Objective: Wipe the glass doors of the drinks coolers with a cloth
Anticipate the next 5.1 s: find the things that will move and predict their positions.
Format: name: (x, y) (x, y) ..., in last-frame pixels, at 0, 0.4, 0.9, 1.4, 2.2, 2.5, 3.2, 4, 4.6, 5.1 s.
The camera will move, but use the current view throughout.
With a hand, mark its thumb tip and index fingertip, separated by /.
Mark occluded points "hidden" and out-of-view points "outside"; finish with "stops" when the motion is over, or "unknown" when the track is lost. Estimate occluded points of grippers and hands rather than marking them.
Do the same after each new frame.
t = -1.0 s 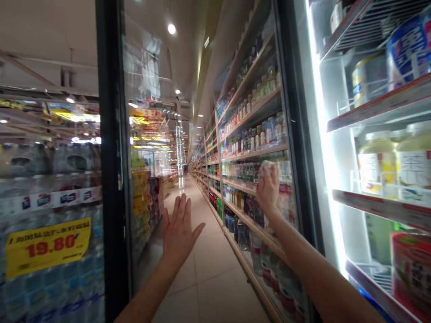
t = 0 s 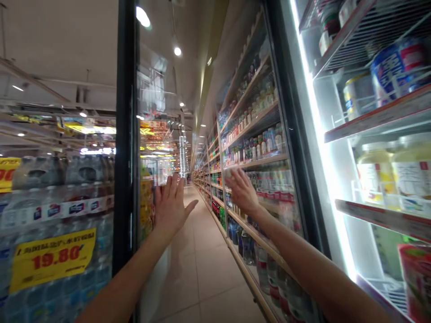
small white cloth: (231, 176) (261, 160) (258, 153) (246, 143) (173, 145) (142, 210) (164, 232) (193, 226) (205, 220) (230, 215)
left hand: (194, 198)/(181, 178) (194, 199)/(182, 178) (193, 199)/(183, 180) (192, 200)/(183, 181) (132, 210)/(124, 190) (118, 232)/(105, 210) (137, 275)/(136, 249) (163, 272)/(162, 246) (176, 256)/(169, 232) (183, 253)/(176, 230)
right hand: (241, 183)/(234, 172) (256, 170)/(255, 156) (257, 164)/(253, 151) (242, 154)/(239, 142) (177, 162)/(163, 151) (152, 223)/(134, 219) (171, 253)/(155, 245) (202, 245)/(186, 236) (213, 233)/(201, 221) (228, 231)/(219, 218)

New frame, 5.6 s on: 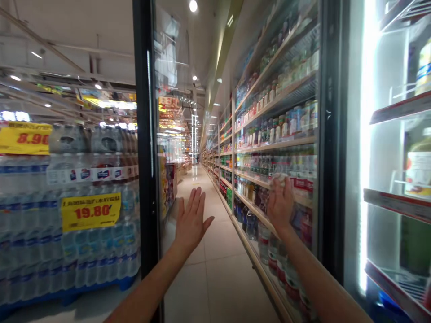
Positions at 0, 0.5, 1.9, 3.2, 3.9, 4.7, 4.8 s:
small white cloth: (278, 184) (286, 183) (190, 189) (204, 181) (241, 192) (271, 199) (269, 169)
left hand: (211, 214)/(206, 193) (217, 208)/(212, 188) (196, 202)/(201, 189) (206, 197)/(212, 185) (237, 202)/(249, 193) (266, 207)/(277, 204) (269, 185)/(279, 179)
right hand: (269, 195)/(271, 180) (278, 195)/(280, 180) (275, 223)/(278, 208) (265, 206)/(265, 191) (277, 213)/(276, 197) (298, 212)/(297, 197) (302, 212)/(302, 196)

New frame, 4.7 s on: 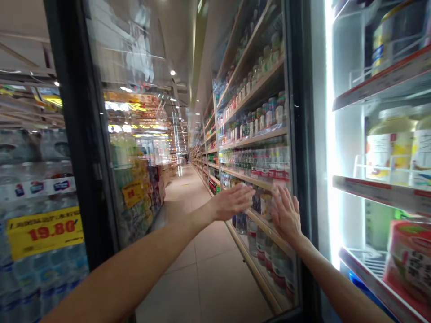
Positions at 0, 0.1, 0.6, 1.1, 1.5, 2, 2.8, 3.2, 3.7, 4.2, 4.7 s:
small white cloth: (246, 194) (242, 162) (261, 166) (254, 167) (238, 169) (218, 192) (159, 156) (146, 138) (215, 147) (248, 155) (259, 146)
left hand: (241, 203)/(252, 199) (242, 180)/(252, 172) (261, 181)/(268, 173) (255, 183)/(262, 175) (237, 185)/(246, 177) (212, 199)/(224, 194) (158, 166)/(168, 154) (154, 147)/(158, 132) (212, 156)/(222, 148) (245, 163)/(253, 161) (260, 157)/(267, 152)
right hand: (273, 205)/(272, 189) (277, 203)/(277, 188) (281, 201)/(283, 185) (276, 196)/(279, 181) (261, 189)/(262, 172) (238, 185)/(238, 168) (233, 175)/(230, 159) (238, 169)/(238, 153) (253, 168)/(255, 151) (267, 169)/(269, 153) (280, 169)/(283, 152)

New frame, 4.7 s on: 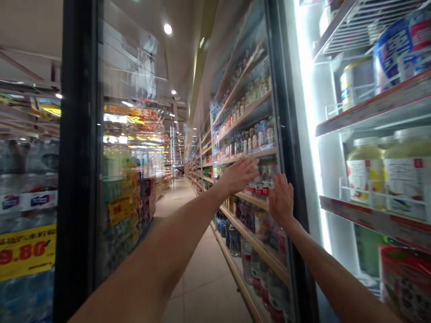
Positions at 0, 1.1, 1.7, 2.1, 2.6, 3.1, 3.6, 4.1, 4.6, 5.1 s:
small white cloth: (251, 167) (225, 257) (176, 237) (158, 269) (157, 247) (178, 236) (207, 266) (217, 223) (239, 212) (258, 224)
left hand: (252, 178)/(258, 173) (219, 274)/(229, 266) (169, 250)/(184, 240) (147, 286)/(164, 276) (153, 265)/(166, 251) (172, 257)/(186, 245) (202, 279)/(215, 267) (213, 239)/(224, 230) (236, 228)/(245, 220) (253, 240)/(262, 232)
right hand: (271, 190)/(273, 174) (247, 226)/(247, 209) (223, 234)/(220, 215) (205, 236)/(200, 217) (203, 238)/(198, 220) (216, 246)/(210, 228) (233, 245)/(229, 226) (246, 241)/(243, 223) (261, 239)/(262, 221) (275, 237)/(276, 219)

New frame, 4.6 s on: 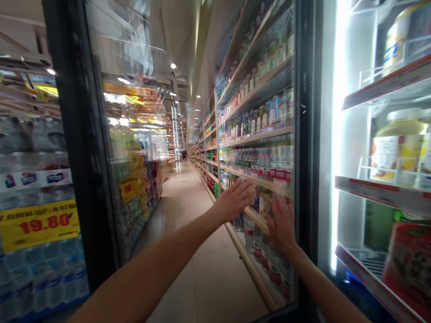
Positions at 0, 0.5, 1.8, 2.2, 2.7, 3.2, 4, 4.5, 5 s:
small white cloth: (249, 191) (266, 203) (275, 196) (267, 190) (233, 150) (223, 171) (179, 166) (249, 145) (255, 126)
left hand: (245, 205)/(255, 198) (261, 216)/(270, 210) (272, 203)/(278, 202) (258, 196)/(265, 193) (233, 169)/(243, 164) (216, 180)/(228, 176) (188, 182)/(190, 159) (184, 196)/(179, 165) (154, 189)/(153, 163)
right hand: (269, 215)/(271, 199) (283, 214)/(285, 198) (288, 209)/(292, 194) (283, 203)/(286, 186) (270, 196)/(272, 179) (254, 191)/(255, 175) (186, 192)/(179, 168) (249, 154)/(247, 139) (247, 138)/(250, 119)

